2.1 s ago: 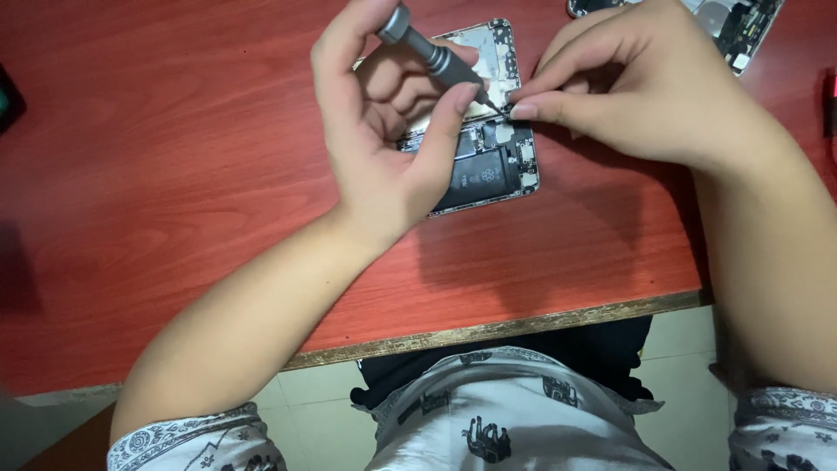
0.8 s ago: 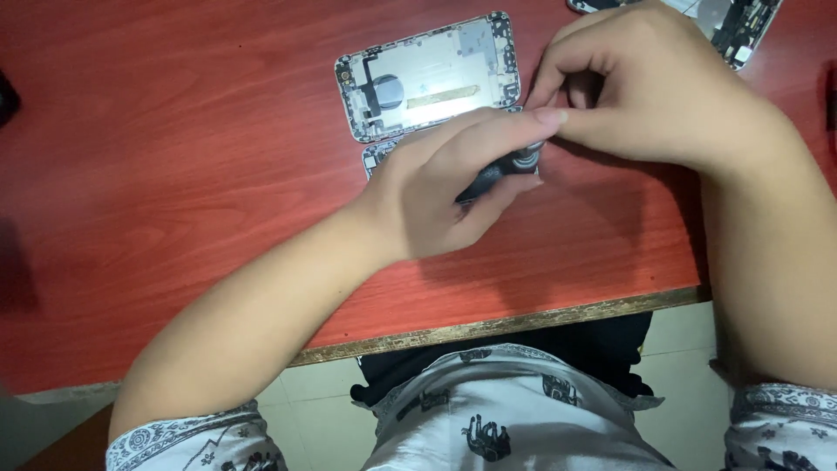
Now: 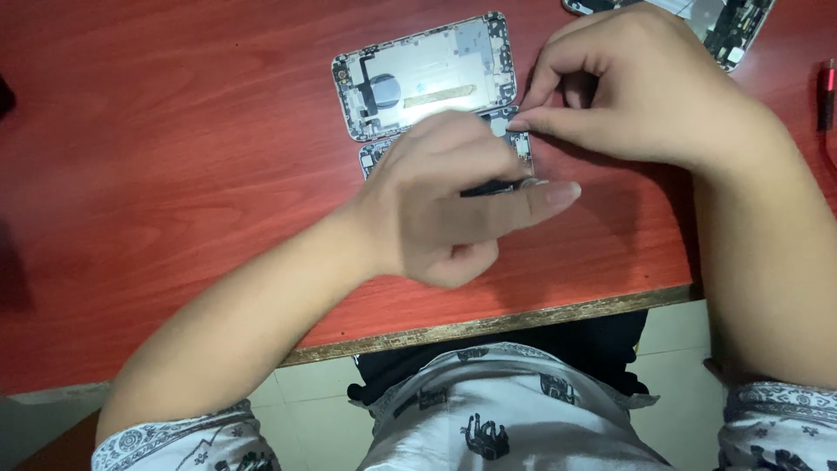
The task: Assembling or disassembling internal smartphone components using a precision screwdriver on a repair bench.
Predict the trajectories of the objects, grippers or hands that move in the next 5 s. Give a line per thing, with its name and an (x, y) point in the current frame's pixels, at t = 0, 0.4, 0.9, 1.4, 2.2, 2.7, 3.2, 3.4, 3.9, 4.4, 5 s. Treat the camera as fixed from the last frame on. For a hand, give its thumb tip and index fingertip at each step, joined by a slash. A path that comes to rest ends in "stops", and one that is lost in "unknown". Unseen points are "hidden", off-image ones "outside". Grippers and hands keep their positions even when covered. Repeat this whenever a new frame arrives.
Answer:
gray precision screwdriver: (527, 183) (540, 184) (507, 130) (441, 68) (427, 63) (441, 62) (479, 89) (494, 107) (505, 114) stops
left hand: (477, 197)/(570, 198) (468, 179)/(578, 195) (519, 162)/(510, 92) (471, 96)/(394, 14) (458, 88)/(369, 8) (475, 94)/(394, 3) (497, 121)/(477, 39) (510, 136)/(496, 64) (512, 143)/(520, 71) (461, 189)/(543, 148) (518, 141)/(524, 75)
right hand: (516, 130)/(541, 118) (517, 130)/(541, 116) (521, 121)/(528, 117) (514, 105)/(520, 100) (506, 121)/(511, 113) (504, 124)/(524, 114) (525, 72)/(532, 75) (520, 96)/(533, 88) (525, 107)/(536, 109) (536, 101)/(544, 106) (522, 104)/(552, 111)

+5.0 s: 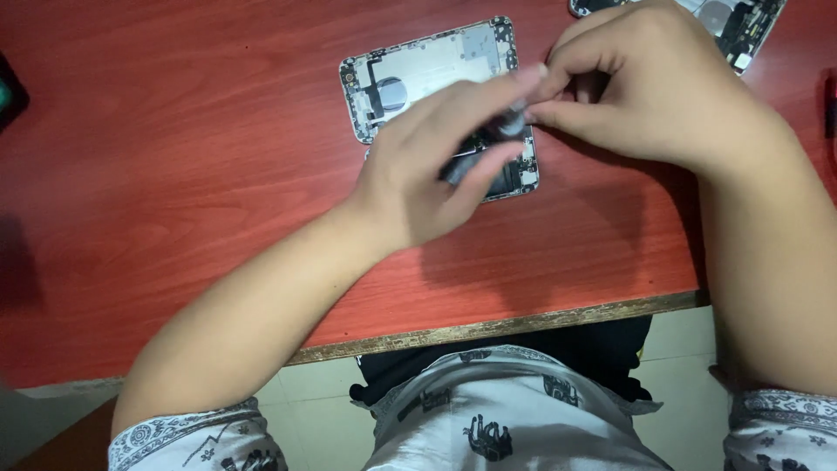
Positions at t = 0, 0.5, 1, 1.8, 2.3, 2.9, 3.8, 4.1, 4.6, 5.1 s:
gray precision screwdriver: (511, 122) (465, 66) (454, 61) (439, 57) outside (343, 27) (367, 35) (372, 36) (366, 37) (374, 51)
left hand: (522, 144)/(529, 80) (488, 103)/(436, 14) (481, 97)/(408, 9) (471, 91)/(386, 12) outside (369, 48)/outside (388, 56)/outside (393, 60)/outside (394, 60)/outside (402, 78)/outside
right hand: (527, 108)/(556, 115) (516, 120)/(530, 114) (510, 120)/(524, 109) (500, 112)/(519, 106) (465, 151)/(465, 143) (424, 96)/(434, 76) outside (492, 3)/(505, 19) (432, 107)/(441, 85) (429, 104)/(442, 93)

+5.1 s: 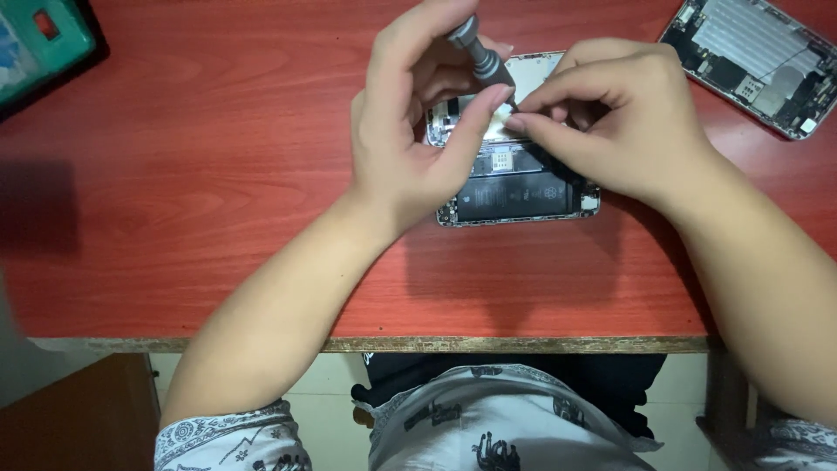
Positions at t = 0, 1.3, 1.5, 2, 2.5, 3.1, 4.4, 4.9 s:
gray precision screwdriver: (487, 64) (545, 108) (570, 128) (568, 119) hidden hidden hidden (467, 38)
left hand: (503, 92)/(465, 6) (556, 140)/(552, 61) (574, 151)/(589, 87) (570, 147)/(587, 83) (625, 158)/(606, 175) (593, 149)/(615, 168) (572, 122)/(558, 120) (485, 60)/outside
right hand: (505, 120)/(520, 112) (585, 115)/(648, 131) (586, 147)/(634, 149) (584, 146)/(637, 155) (601, 145)/(635, 156) (602, 148)/(623, 155) (564, 144)/(621, 156) (545, 147)/(633, 147)

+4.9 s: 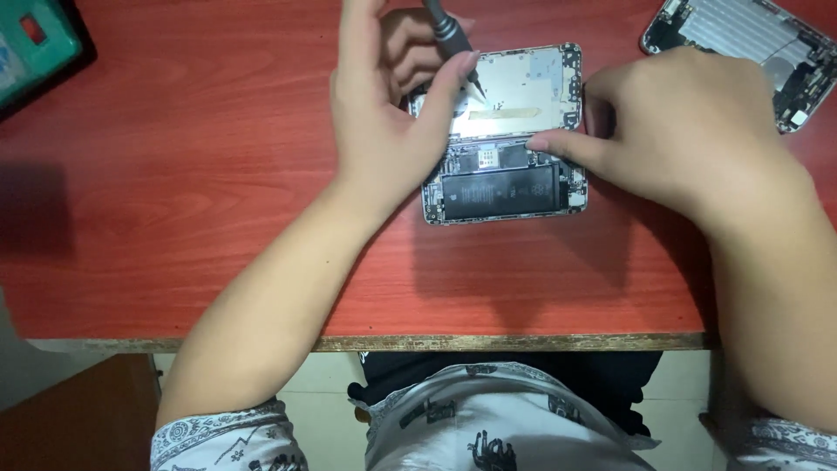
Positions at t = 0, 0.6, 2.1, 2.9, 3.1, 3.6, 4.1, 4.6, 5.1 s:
gray precision screwdriver: (449, 35) (464, 46) (489, 65) (495, 71) (494, 71) (579, 128) (576, 121) (584, 135) (656, 146)
left hand: (468, 57)/outside (484, 69)/outside (487, 91)/(481, 9) (494, 96)/(490, 13) (503, 102)/(482, 15) (585, 154)/(585, 89) (587, 151)/(577, 79) (584, 157)/(603, 102) (674, 164)/(673, 167)
right hand: (534, 144)/(623, 143) (529, 107)/(546, 88) (499, 107)/(508, 108) (506, 114)/(517, 113) (549, 95)/(556, 75) (590, 137)/(619, 152) (591, 132)/(615, 148) (599, 129)/(625, 147) (632, 152)/(646, 162)

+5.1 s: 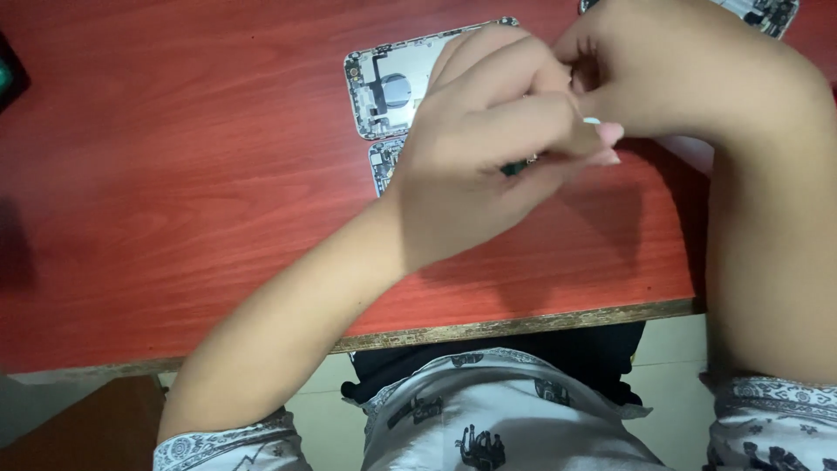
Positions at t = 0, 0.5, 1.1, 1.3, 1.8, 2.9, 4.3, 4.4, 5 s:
gray precision screwdriver: (590, 122) (562, 112) (569, 105) (560, 105) (568, 132) hidden (401, 15) (401, 14) (427, 36)
left hand: (610, 139)/(608, 142) (584, 131)/(571, 144) (535, 123)/(579, 131) (585, 123)/(565, 141) (590, 139)/(559, 166) (557, 133)/(596, 79) (427, 38)/outside (431, 41)/outside (447, 64)/outside
right hand: (585, 127)/(600, 136) (569, 128)/(588, 132) (569, 119)/(601, 121) (580, 125)/(587, 127) (576, 120)/(605, 126) (575, 107)/(600, 126) (469, 86)/(468, 76) (460, 90)/(469, 80) (465, 78)/(506, 100)

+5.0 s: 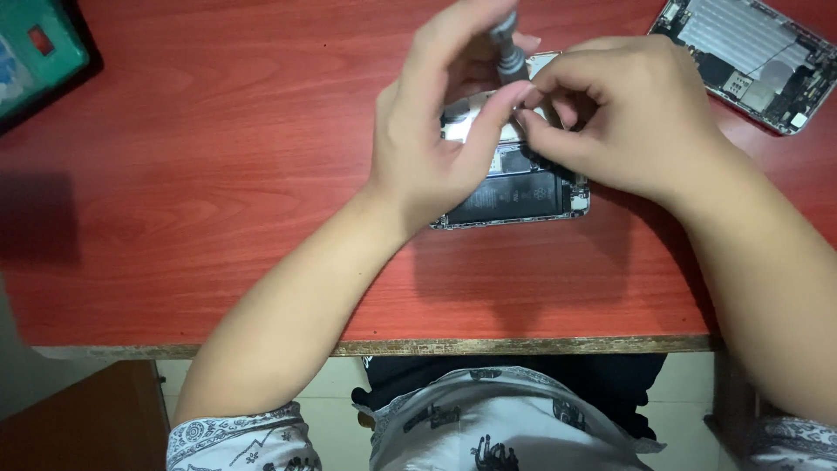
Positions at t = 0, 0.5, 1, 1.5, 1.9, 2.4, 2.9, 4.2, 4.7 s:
gray precision screwdriver: (510, 60) (539, 101) (502, 57) (487, 65) (525, 90) (531, 93) (549, 110) (565, 124) (555, 129)
left hand: (522, 87)/(499, 6) (540, 107)/(562, 53) (519, 86)/(479, 1) (505, 88)/(463, 5) (540, 122)/(528, 35) (543, 124)/(543, 39) (543, 137)/(571, 75) (551, 124)/(576, 110) (579, 126)/(564, 117)
right hand: (524, 101)/(564, 125) (553, 122)/(579, 128) (547, 107)/(550, 100) (571, 117)/(641, 138) (564, 146)/(637, 154) (564, 146)/(633, 156) (566, 146)/(632, 154) (565, 142)/(626, 157) (568, 143)/(623, 155)

